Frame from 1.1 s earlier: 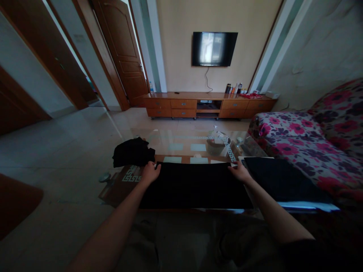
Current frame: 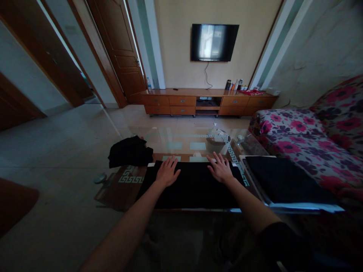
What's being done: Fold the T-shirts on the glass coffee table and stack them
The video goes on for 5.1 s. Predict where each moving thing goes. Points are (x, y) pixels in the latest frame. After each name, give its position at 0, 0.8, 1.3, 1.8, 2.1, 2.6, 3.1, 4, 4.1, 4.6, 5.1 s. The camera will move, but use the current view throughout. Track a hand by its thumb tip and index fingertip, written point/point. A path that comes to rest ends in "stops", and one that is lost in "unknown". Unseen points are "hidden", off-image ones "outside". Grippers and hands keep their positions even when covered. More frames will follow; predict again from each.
left hand: (179, 169)/(179, 159) (192, 173)/(193, 161) (181, 171)/(177, 159) (163, 171)/(163, 161) (168, 168)/(170, 163) (186, 191)/(189, 179) (184, 197)/(184, 197) (191, 188)/(191, 174) (186, 188)/(186, 172) (167, 181)/(159, 168) (156, 175)/(144, 172)
right hand: (209, 166)/(209, 157) (186, 168)/(189, 159) (199, 171)/(204, 161) (219, 170)/(224, 161) (219, 167)/(226, 159) (205, 184)/(202, 174) (204, 198)/(203, 197) (196, 186)/(197, 173) (204, 184)/(205, 172) (227, 180)/(234, 170) (227, 176)/(235, 167)

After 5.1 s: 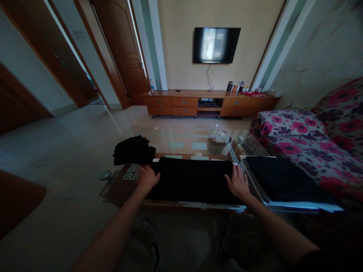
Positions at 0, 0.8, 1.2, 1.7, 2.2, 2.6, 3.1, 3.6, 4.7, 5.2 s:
plain black T-shirt: (196, 180) (199, 181) (206, 183) (204, 175) (204, 177) (204, 180) (204, 180) (201, 183) stops
left hand: (159, 173)/(148, 170) (173, 163)/(172, 161) (210, 176)/(211, 179) unknown
right hand: (227, 175)/(235, 166) (204, 166)/(203, 163) (199, 163)/(198, 165) (204, 162)/(202, 158) (218, 168)/(216, 163) (223, 177)/(222, 173) (225, 178)/(227, 175) (209, 172)/(211, 161) (195, 169)/(199, 158) (207, 173)/(210, 161)

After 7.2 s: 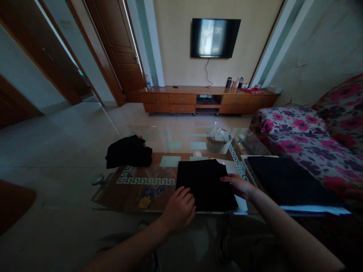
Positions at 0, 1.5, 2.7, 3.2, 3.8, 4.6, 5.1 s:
plain black T-shirt: (205, 185) (280, 157) hidden hidden (296, 183) stops
left hand: (196, 209)/(196, 202) (198, 259)/(192, 254) (197, 257)/(192, 253) (196, 256)/(192, 252) (200, 225)/(195, 222) (134, 168)/(129, 158) (140, 161)/(140, 160)
right hand: (221, 179)/(219, 178) (277, 122)/(285, 118) unknown

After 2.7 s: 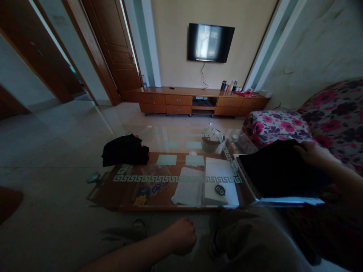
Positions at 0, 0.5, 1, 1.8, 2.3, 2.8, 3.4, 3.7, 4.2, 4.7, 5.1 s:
black T-shirt with pink and white print: (125, 151) (125, 151) (125, 151) (125, 151) (129, 153) (178, 158) (185, 173) (185, 176) (184, 184) (182, 192) (180, 194)
left hand: (191, 246)/(187, 243) (190, 246)/(186, 242) (194, 216)/(190, 214) (131, 165)/(126, 156) (138, 158)/(138, 157) unknown

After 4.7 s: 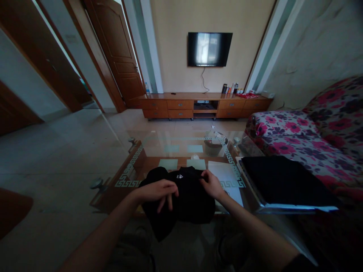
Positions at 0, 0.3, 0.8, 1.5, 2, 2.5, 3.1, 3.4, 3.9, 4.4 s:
black T-shirt with pink and white print: (181, 198) (180, 200) (178, 202) (180, 202) (200, 226) (191, 245) (186, 225) (188, 241) (180, 234) (185, 203)
left hand: (178, 190)/(176, 198) (182, 182)/(184, 168) (182, 188)/(186, 185) (167, 178)/(170, 174) (147, 173)/(147, 163) (118, 183)/(126, 176) (40, 179)/(71, 159) (41, 188)/(71, 170) outside/(26, 154) (93, 147)/(99, 140)
right hand: (201, 179)/(202, 177) (196, 182)/(196, 179) (200, 192)/(186, 186) (216, 195)/(199, 190) (265, 178)/(249, 169) (280, 175)/(278, 176) (320, 158)/(291, 153) (322, 164)/(306, 167) (323, 146)/(321, 156) (276, 140)/(276, 147)

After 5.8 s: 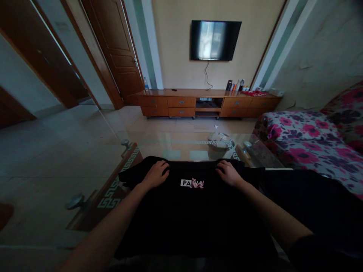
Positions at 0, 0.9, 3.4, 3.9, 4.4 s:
left hand: (169, 172)/(170, 169) (164, 181)/(159, 170) (129, 174)/(127, 173) unknown
right hand: (217, 171)/(216, 168) (216, 179)/(221, 169) unknown

